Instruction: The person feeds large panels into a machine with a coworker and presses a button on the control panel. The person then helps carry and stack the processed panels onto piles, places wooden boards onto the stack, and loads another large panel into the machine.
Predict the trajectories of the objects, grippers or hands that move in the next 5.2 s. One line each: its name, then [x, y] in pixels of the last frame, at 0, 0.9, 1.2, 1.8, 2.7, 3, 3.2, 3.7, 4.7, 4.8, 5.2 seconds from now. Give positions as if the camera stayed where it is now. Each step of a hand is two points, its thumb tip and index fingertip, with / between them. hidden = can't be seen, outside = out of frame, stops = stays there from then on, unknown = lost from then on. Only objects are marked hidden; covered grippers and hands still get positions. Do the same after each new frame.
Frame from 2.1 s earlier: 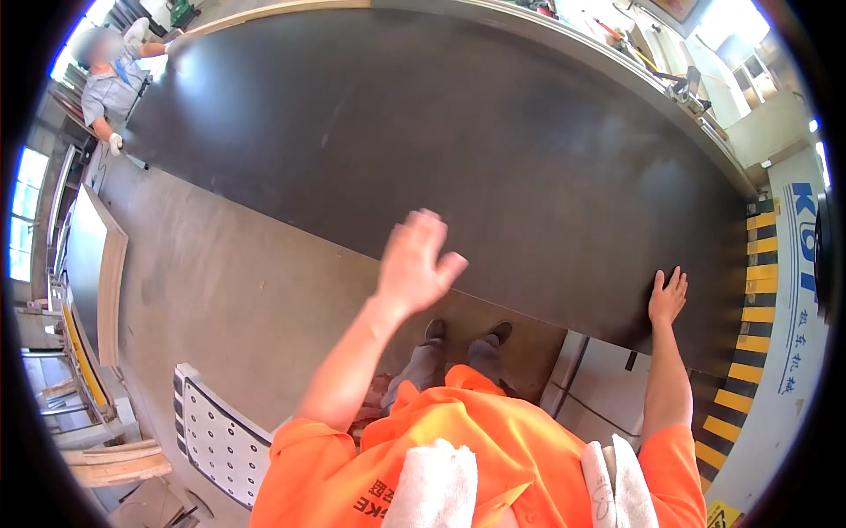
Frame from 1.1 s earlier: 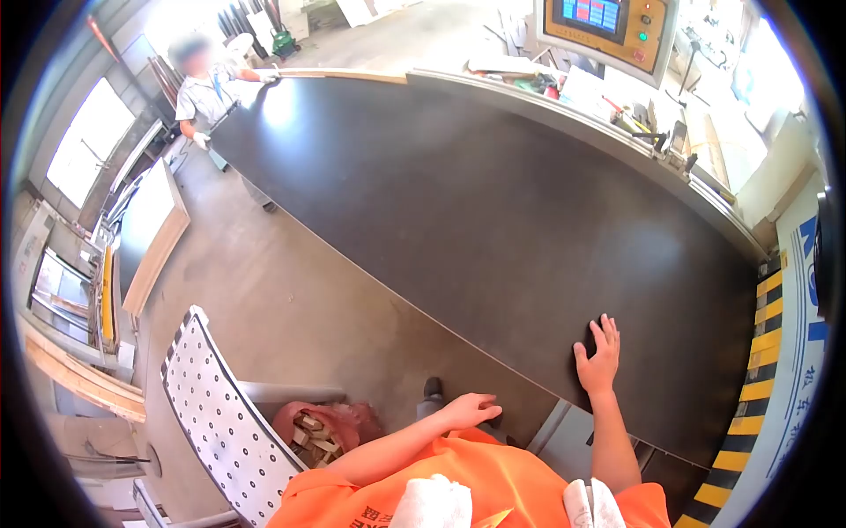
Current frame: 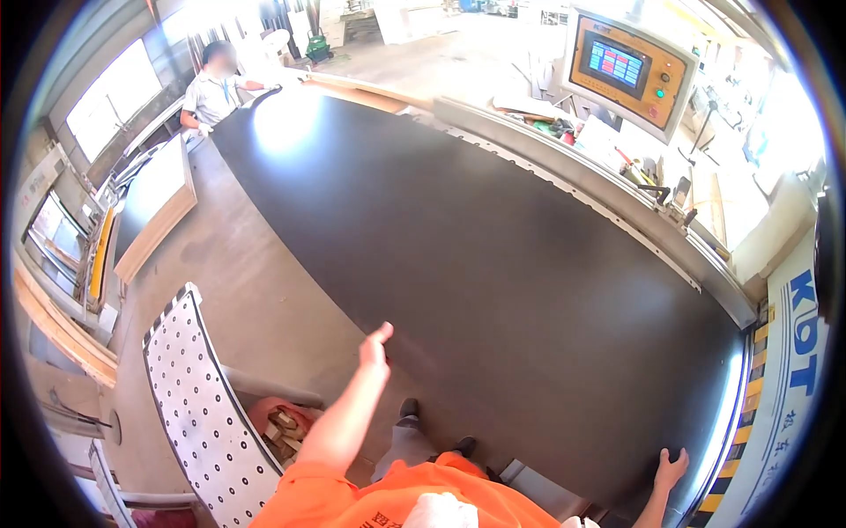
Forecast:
large black laminated panel: [443, 244] [328, 191] [295, 170] [250, 144] [204, 134] [201, 133] [203, 127] [218, 106] [261, 78] stops
left hand: [385, 323]/[391, 326] [393, 325]/[403, 326] [326, 260]/[331, 265] [252, 200]/[256, 204] [185, 172]/[187, 177] [181, 169]/[183, 174] [185, 162]/[187, 167] [207, 134]/[208, 138] [256, 88]/[256, 91] [258, 85]/[258, 89] [263, 82]/[263, 85]
right hand: [666, 455]/[684, 450] [470, 297]/[472, 303] [387, 237]/[392, 242] [285, 183]/[285, 186] [234, 143]/[233, 147] [224, 146]/[224, 152] [225, 137]/[225, 143] [238, 107]/[237, 112] [288, 78]/[287, 80] [290, 77]/[289, 79] [294, 73]/[293, 75]

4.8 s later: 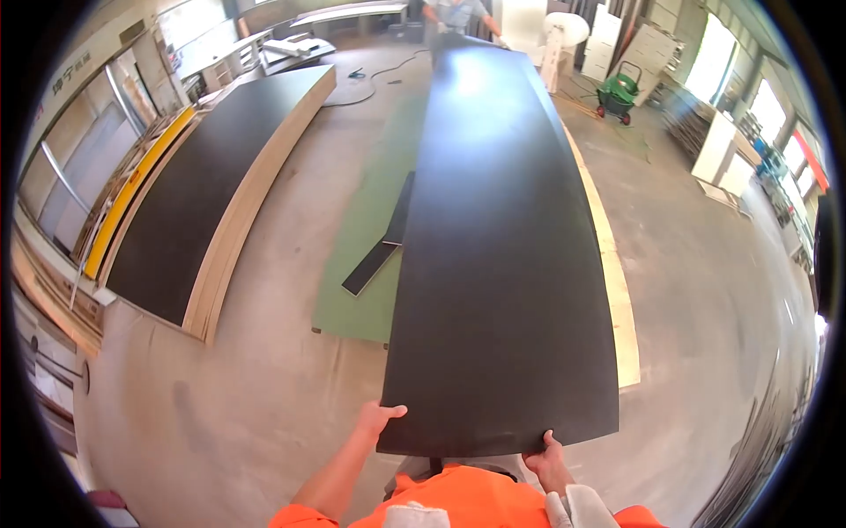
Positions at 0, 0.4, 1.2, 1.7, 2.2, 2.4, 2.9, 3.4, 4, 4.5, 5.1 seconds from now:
large black laminated panel: [500, 211] [520, 197] [513, 202] [506, 203] [506, 201] [505, 203] [505, 207] [510, 250] stops
narrow black board strip: [370, 264] [370, 264] [370, 264] [370, 264] [370, 264] [370, 264] [370, 264] [370, 264] [370, 264] [375, 214] [350, 258]
left hand: [406, 411]/[402, 403] [451, 373]/[446, 368] [432, 359]/[395, 360] [424, 358]/[396, 361] [413, 357]/[402, 363] [413, 363]/[404, 364] [412, 363]/[406, 363] [373, 340]/[368, 344] [360, 286]/[353, 271] [363, 225]/[359, 219] [335, 263]/[334, 278]
right hand: [550, 430]/[539, 429] [581, 398]/[570, 399] [629, 359]/[627, 368] [609, 372]/[608, 380] [606, 375]/[603, 383] [607, 376]/[603, 384] [606, 377]/[602, 383] [516, 300]/[529, 279] [424, 239]/[444, 232] [427, 238]/[440, 228] [429, 232]/[435, 217]

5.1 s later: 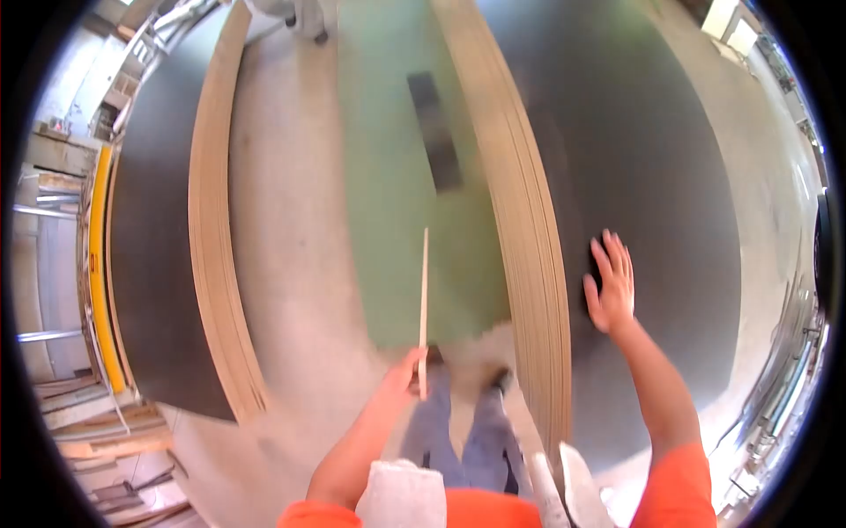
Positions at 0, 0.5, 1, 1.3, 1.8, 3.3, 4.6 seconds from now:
narrow black board strip: [424, 304] [525, 362] [543, 328] [541, 307] [541, 315] [540, 315] [563, 313]
left hand: [423, 351]/[427, 365] [537, 364]/[533, 381] [554, 303]/[555, 333] [549, 311]/[539, 315] [553, 319]/[551, 315] [567, 339]/[534, 325] [579, 320]/[562, 331]
right hand: [594, 279]/[598, 245] [612, 372]/[623, 343] stops

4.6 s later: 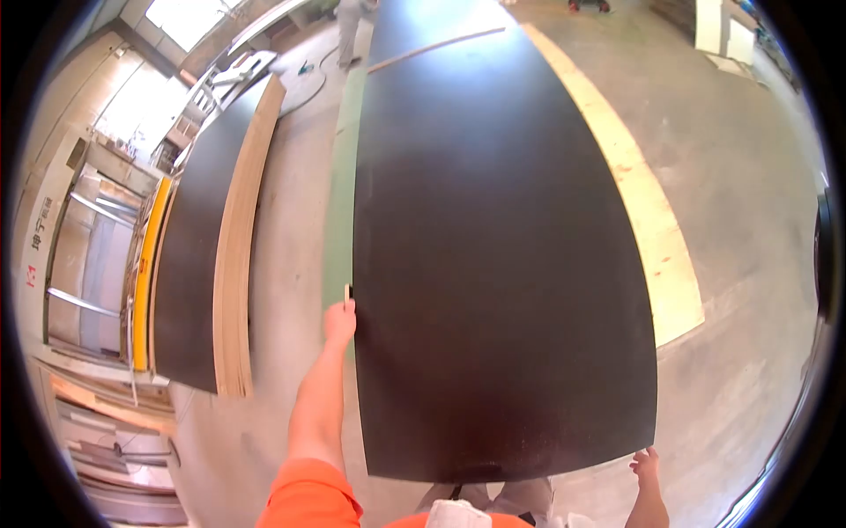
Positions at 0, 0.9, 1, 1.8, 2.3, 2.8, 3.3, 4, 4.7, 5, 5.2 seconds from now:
narrow black board strip: [348, 296] [344, 306] [344, 307] [352, 317] stops
thin light plywood sheet: [628, 165] [628, 165] [628, 165] [628, 165] [628, 165] [628, 165] [636, 245] [682, 98] hidden hidden hidden
left hand: [353, 301]/[350, 311] [357, 312]/[337, 313] [360, 316]/[337, 315] [369, 342]/[364, 332] [417, 328]/[386, 310] [666, 295]/[635, 275] [664, 309]/[652, 276] [666, 311]/[653, 285] [684, 425]/[674, 395] unknown
right hand: [637, 455]/[644, 445] [633, 453]/[633, 446] [636, 446]/[634, 448] [654, 406]/[639, 407] [667, 385]/[661, 389] [630, 355]/[632, 360] [641, 341]/[632, 345] [804, 227]/[802, 225] unknown

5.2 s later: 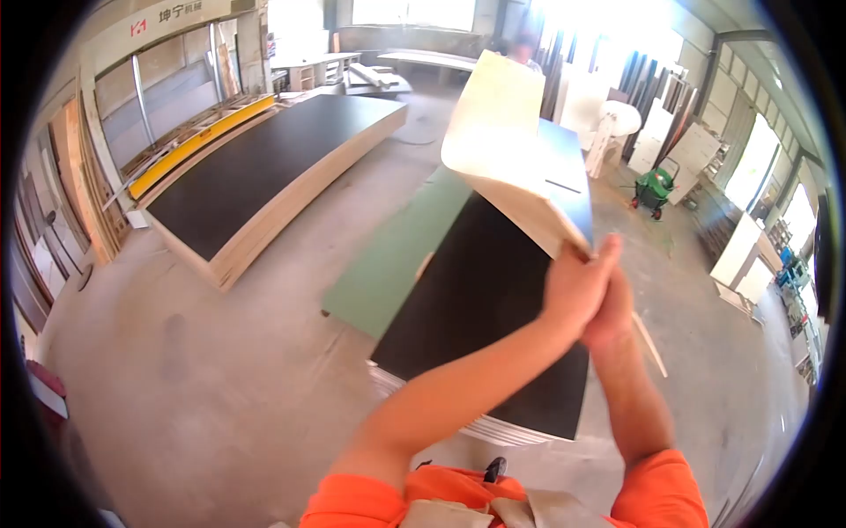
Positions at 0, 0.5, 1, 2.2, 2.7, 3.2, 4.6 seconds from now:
narrow black board strip: [424, 265] [424, 265] [424, 265] [424, 265] [424, 265] [424, 265] [363, 296]
thin light plywood sheet: [500, 165] [390, 184] [357, 186] [344, 267] [349, 282] [353, 286] [363, 163]
left hand: [611, 239]/[591, 248] [253, 202]/[260, 195] [225, 221]/[229, 219] [267, 325]/[269, 330] [274, 331]/[278, 336] [279, 329]/[283, 333] [326, 283]/[339, 272]
right hand: [597, 253]/[574, 249] [441, 259]/[434, 256] [292, 232]/[296, 236] [325, 364]/[324, 368] [332, 370]/[332, 373] [339, 366]/[338, 368] [315, 350]/[322, 354]

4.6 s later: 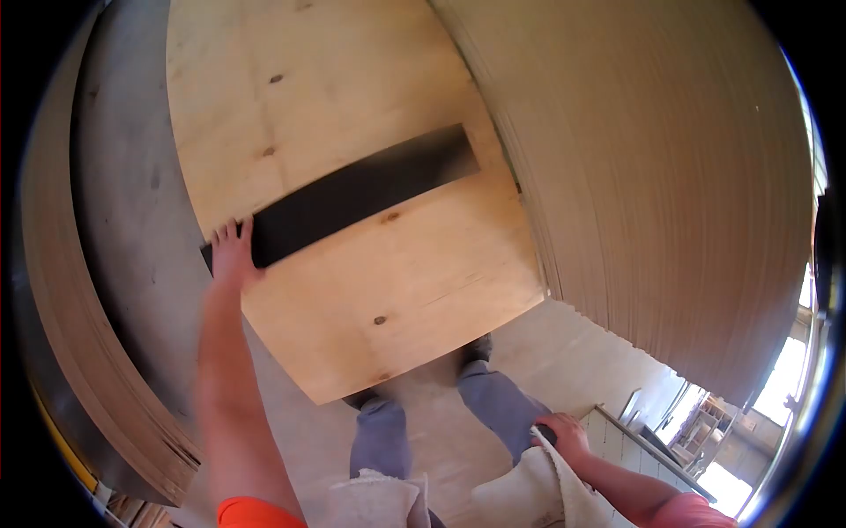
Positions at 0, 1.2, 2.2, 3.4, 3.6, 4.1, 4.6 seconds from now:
narrow black board strip: [350, 195] [577, 103] [584, 116] [582, 118] [582, 119] [582, 109] [580, 110]
left hand: [263, 272]/[248, 218] outside outside outside outside outside outside

